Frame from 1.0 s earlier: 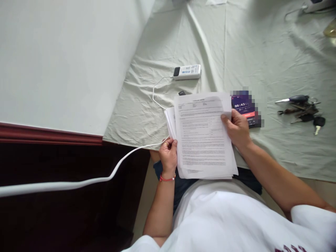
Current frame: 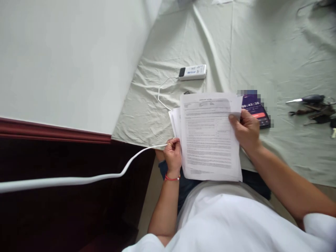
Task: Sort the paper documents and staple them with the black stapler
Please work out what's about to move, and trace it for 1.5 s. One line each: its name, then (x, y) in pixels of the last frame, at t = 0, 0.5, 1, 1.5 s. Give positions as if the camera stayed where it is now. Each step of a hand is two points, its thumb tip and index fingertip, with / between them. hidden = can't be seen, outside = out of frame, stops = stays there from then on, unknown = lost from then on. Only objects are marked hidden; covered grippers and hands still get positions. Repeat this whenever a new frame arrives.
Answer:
stack of printed paper documents: (211, 137) (213, 142) (213, 142) (212, 148)
left hand: (179, 141)/(179, 141) (179, 146)/(180, 145) (177, 144)/(180, 142) (186, 141)/(174, 135)
right hand: (230, 115)/(232, 119) (229, 117)/(229, 121) (230, 118)/(231, 123) (227, 120)/(226, 124)

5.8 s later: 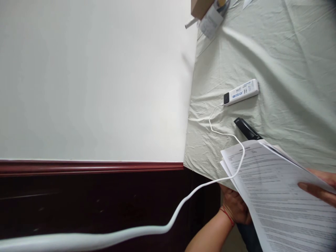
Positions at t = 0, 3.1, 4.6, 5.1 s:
stack of printed paper documents: hidden (287, 206) (320, 162) (310, 202)
left hand: (260, 217)/(260, 191) (253, 209)/(250, 199) (273, 229)/(242, 195) (259, 196)/(240, 165)

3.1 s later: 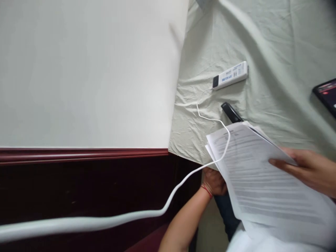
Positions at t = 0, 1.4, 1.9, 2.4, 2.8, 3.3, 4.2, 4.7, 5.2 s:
stack of printed paper documents: (260, 178) (297, 138) (286, 172) (296, 187) (279, 156) (285, 187) (279, 182) (283, 191) (282, 188)
left hand: (229, 185)/(228, 177) (248, 198)/(225, 173) (241, 172)/(226, 146) (244, 184)/(245, 171) (250, 199)/(245, 177) (246, 184)/(257, 175) (251, 175)/(256, 163) (250, 168)/(255, 158) (243, 161)/(250, 156)
right hand: (268, 161)/(265, 167) outside outside/(327, 149) (310, 204)/(298, 174) (312, 188)/(307, 162) (306, 186)/(305, 180) (231, 137)/(232, 136) (229, 143)/(230, 145) (228, 142)/(228, 144)

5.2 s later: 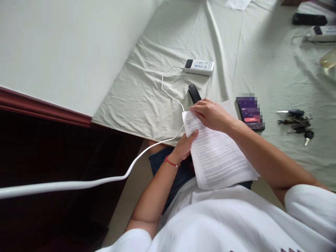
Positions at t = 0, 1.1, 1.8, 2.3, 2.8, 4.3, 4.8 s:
left hand: (200, 129)/(201, 130) (202, 130)/(205, 134) (201, 127)/(202, 133) (202, 127)/(200, 130) (198, 124)/(195, 130) (194, 127)/(195, 135) (194, 127)/(196, 134)
right hand: (194, 112)/(189, 116) (198, 110)/(196, 114) (197, 114)/(194, 118) (204, 106)/(203, 112) (204, 104)/(201, 106) (203, 107)/(201, 113) (202, 106)/(201, 110)

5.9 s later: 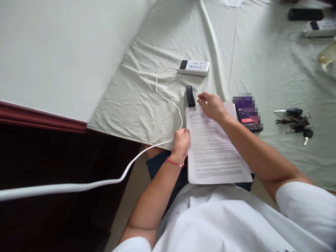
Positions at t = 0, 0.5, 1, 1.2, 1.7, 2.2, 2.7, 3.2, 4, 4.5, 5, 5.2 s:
stack of printed paper documents: (216, 143) (219, 141) (216, 141) (216, 142) (214, 142) (213, 146) (205, 153) (208, 153) (208, 144) (209, 137) (205, 137) (205, 135)
left hand: (189, 131)/(190, 136) (189, 130)/(191, 135) (188, 130)/(191, 136) (188, 129)/(191, 135) (189, 128)/(192, 132) (189, 132)/(191, 135) (182, 142)/(181, 143) (184, 143)/(182, 143) (191, 157)/(193, 154) (176, 175)/(182, 173) (178, 168)/(182, 166) (176, 165)/(181, 164)
right hand: (200, 100)/(196, 98) (186, 92)/(184, 87) (188, 95)/(183, 89) (189, 95)/(185, 88) (189, 96)/(185, 88) (194, 97)/(193, 86) (226, 135)/(234, 120) (225, 145)/(220, 146) (227, 139)/(233, 147) (233, 137)/(235, 144) (231, 136)/(230, 141) (232, 135)/(230, 141)

